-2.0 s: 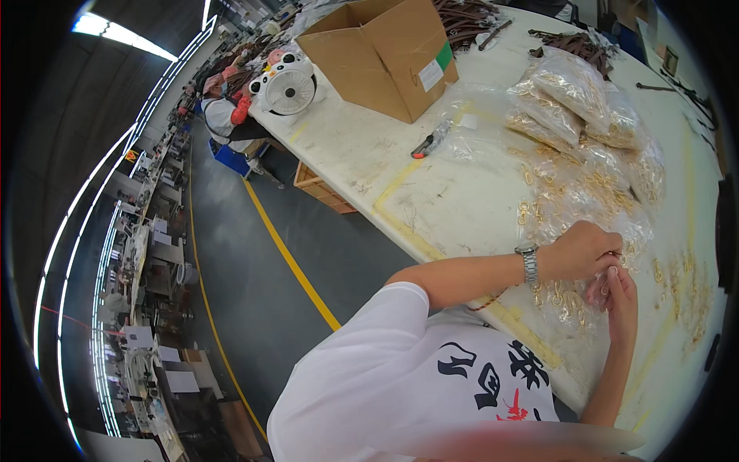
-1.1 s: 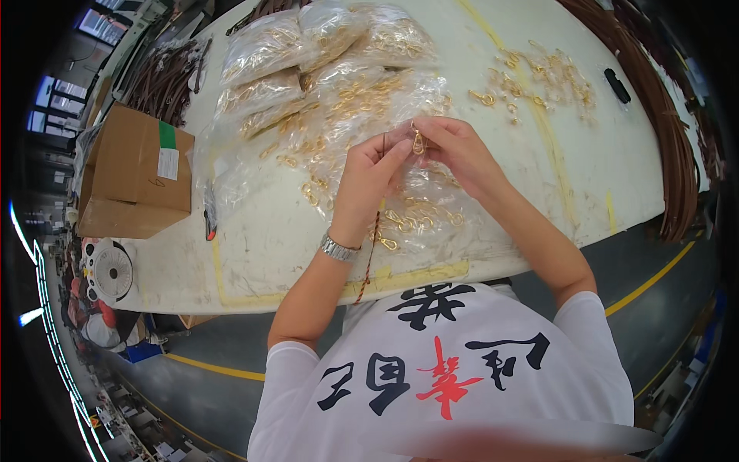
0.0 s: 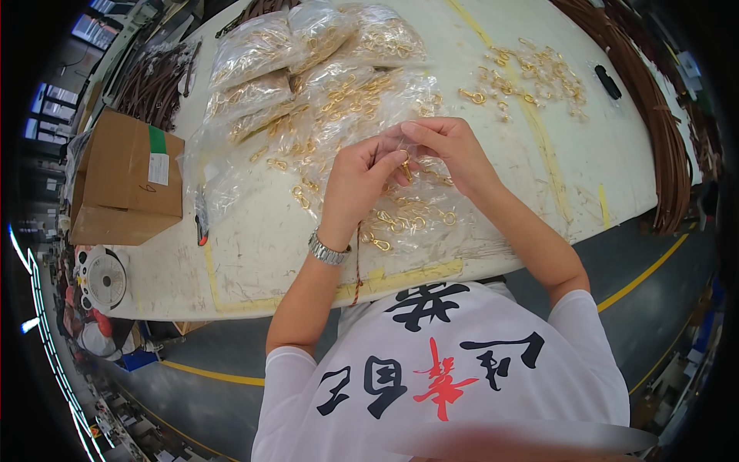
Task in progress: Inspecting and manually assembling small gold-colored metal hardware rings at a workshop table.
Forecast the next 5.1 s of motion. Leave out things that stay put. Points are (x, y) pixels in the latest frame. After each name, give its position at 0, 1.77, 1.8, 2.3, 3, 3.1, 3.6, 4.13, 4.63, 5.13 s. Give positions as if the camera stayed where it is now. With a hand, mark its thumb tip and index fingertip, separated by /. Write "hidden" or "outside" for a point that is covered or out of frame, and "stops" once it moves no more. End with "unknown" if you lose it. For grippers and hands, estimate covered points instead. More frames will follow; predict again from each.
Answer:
thin awl with braided cord: (360, 219) (364, 207) (364, 206) (369, 158) (363, 204) (362, 202) (362, 257) (362, 262) (364, 259) (354, 266)
gold swivel snap hook: (406, 169) (399, 145) (400, 143) (402, 135) (404, 137) (407, 135) hidden hidden hidden hidden
small clear plastic bag: (395, 141) (411, 123) (410, 123) (400, 122) (405, 127) (408, 127) (401, 133) (398, 139) (384, 134) (389, 134)
left hand: (404, 151)/(409, 153) (390, 148)/(391, 133) (389, 146)/(389, 131) (396, 144)/(385, 126) (392, 142)/(399, 152) (394, 141)/(401, 152) (398, 135)/(394, 141) (398, 135)/(400, 138) (394, 134)/(395, 133) (391, 133)/(392, 134)
right hand: (409, 127)/(394, 134) (429, 102)/(412, 111) (429, 102)/(411, 111) (416, 121)/(399, 117) (415, 138)/(404, 105) (414, 137)/(401, 106) (411, 142)/(403, 126) (410, 143)/(407, 146) (408, 143)/(400, 133) (411, 142)/(404, 138)

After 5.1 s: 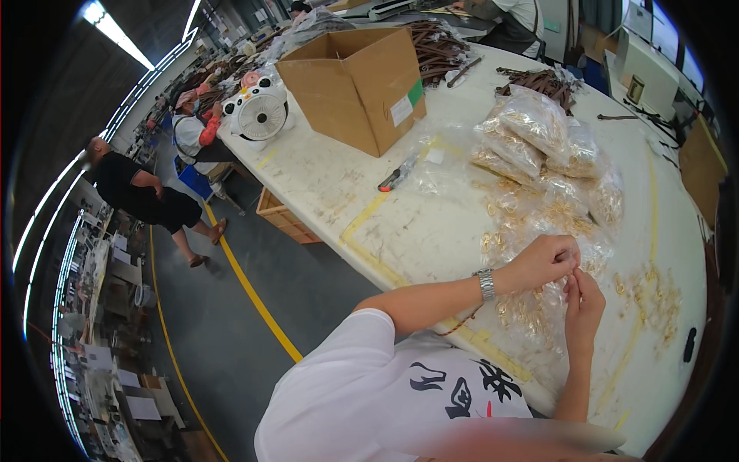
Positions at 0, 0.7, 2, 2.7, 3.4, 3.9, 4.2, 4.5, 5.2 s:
thin awl with braided cord: (471, 315) (473, 306) (505, 289) (475, 316) (554, 251) (502, 287) (551, 252) (546, 269) (557, 270)
small clear plastic bag: (569, 261) (567, 274) (565, 282) (565, 279) hidden hidden hidden hidden hidden
gold swivel snap hook: hidden hidden hidden hidden (586, 275) (580, 261) (565, 274) (564, 282) (574, 279)
small clear plastic bag: hidden hidden hidden hidden (581, 277) (576, 266) (558, 280) (560, 289) (572, 268)
left hand: (573, 262)/(572, 263) (564, 270)/(574, 272) (564, 272)/(577, 275) (563, 270)/(574, 268) (562, 258)/(565, 264) (573, 255)/(571, 259) (567, 261)/(553, 266) (564, 275)/(554, 274) (573, 284)/(573, 284)
right hand: (574, 277)/(571, 271) (571, 281)/(565, 282) (569, 281)/(565, 275) (573, 277)/(564, 277) (586, 289)/(589, 286) (584, 270)/(580, 273) (563, 283)/(559, 281) (559, 285)/(550, 285) (587, 269)/(570, 262)

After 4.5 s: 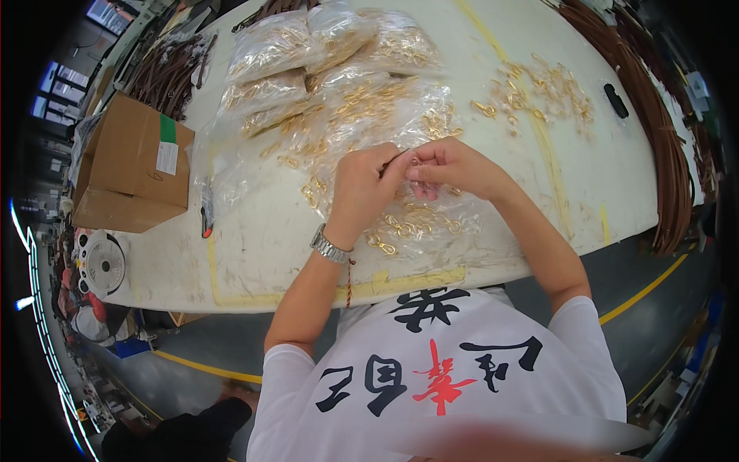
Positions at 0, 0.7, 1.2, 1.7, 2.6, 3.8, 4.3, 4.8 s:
thin awl with braided cord: (385, 169) (396, 160) (381, 162) (369, 157) (364, 159) (361, 153) (377, 159) (384, 162)
gold swivel snap hook: (415, 163) (423, 152) (407, 162) (410, 155) (408, 147) (422, 151) (415, 174) (409, 168)
small clear plastic bag: (417, 173) (410, 144) (419, 140) (423, 141) (423, 133) (427, 128) (406, 158) (399, 154)
left hand: (408, 157)/(398, 164) (424, 158)/(427, 156) (409, 156)/(419, 155) (399, 144)/(403, 145) (393, 143)/(390, 145) (396, 143)/(398, 151) (407, 155)/(404, 155) (404, 156)/(407, 150)
right hand: (410, 172)/(403, 177) (428, 131)/(405, 139) (437, 122)/(415, 133) (440, 121)/(422, 132) (443, 119)/(422, 131) (427, 135)/(414, 119) (414, 156)/(398, 151) (416, 173)/(408, 162)

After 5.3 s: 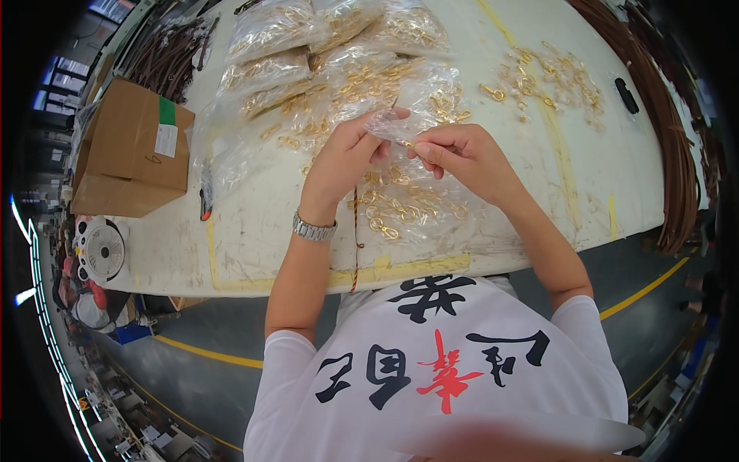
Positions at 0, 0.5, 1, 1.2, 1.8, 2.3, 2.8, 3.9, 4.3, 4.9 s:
thin awl with braided cord: (357, 191) (364, 229) (382, 124) (383, 127) (382, 123) (372, 124) (385, 131) (402, 141) (388, 137) (368, 133)
gold swivel snap hook: (406, 143) (421, 136) hidden hidden hidden hidden hidden hidden hidden hidden
small clear plastic bag: (389, 126) (422, 132) hidden hidden hidden hidden hidden hidden hidden hidden
gold swivel snap hook: hidden hidden hidden (453, 120) (449, 108) (415, 130) (422, 122) (430, 141) (418, 132) (403, 118)
small clear plastic bag: hidden hidden hidden (448, 123) (445, 114) (412, 136) (420, 132) (439, 130) (409, 123) (437, 113)
left hand: (382, 123)/(399, 109) (414, 141)/(428, 122) (394, 126)/(403, 119) (396, 127)/(406, 128) (396, 123)/(403, 123) (398, 121)/(401, 132) (411, 126)/(417, 137) (428, 140)/(433, 145) (419, 138)/(422, 127) (404, 127)/(404, 123)
right hand: (422, 145)/(414, 155) (429, 134)/(424, 149) (504, 87)/(496, 74) (459, 126)/(454, 109) (450, 113)/(456, 113) (432, 128)/(432, 127) (437, 116)/(435, 120) (445, 106)/(442, 111) (429, 120)/(414, 117) (456, 101)/(437, 104)

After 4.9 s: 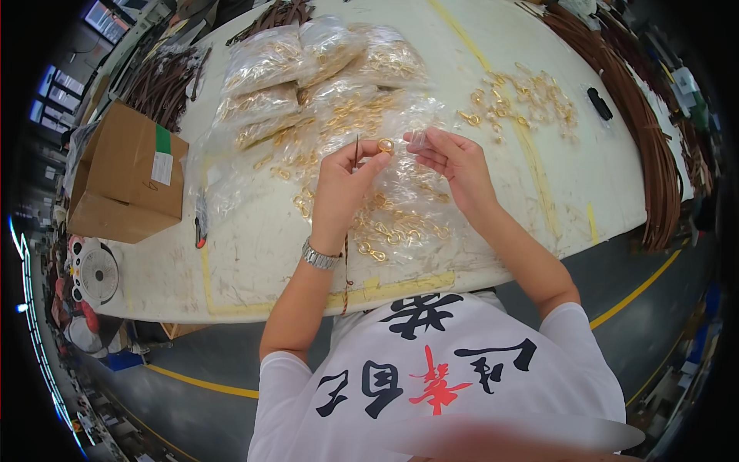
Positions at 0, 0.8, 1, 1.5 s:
right hand: (434, 129)/(417, 133) (429, 133)/(410, 139) (426, 134)/(408, 142) (421, 138)/(402, 142)

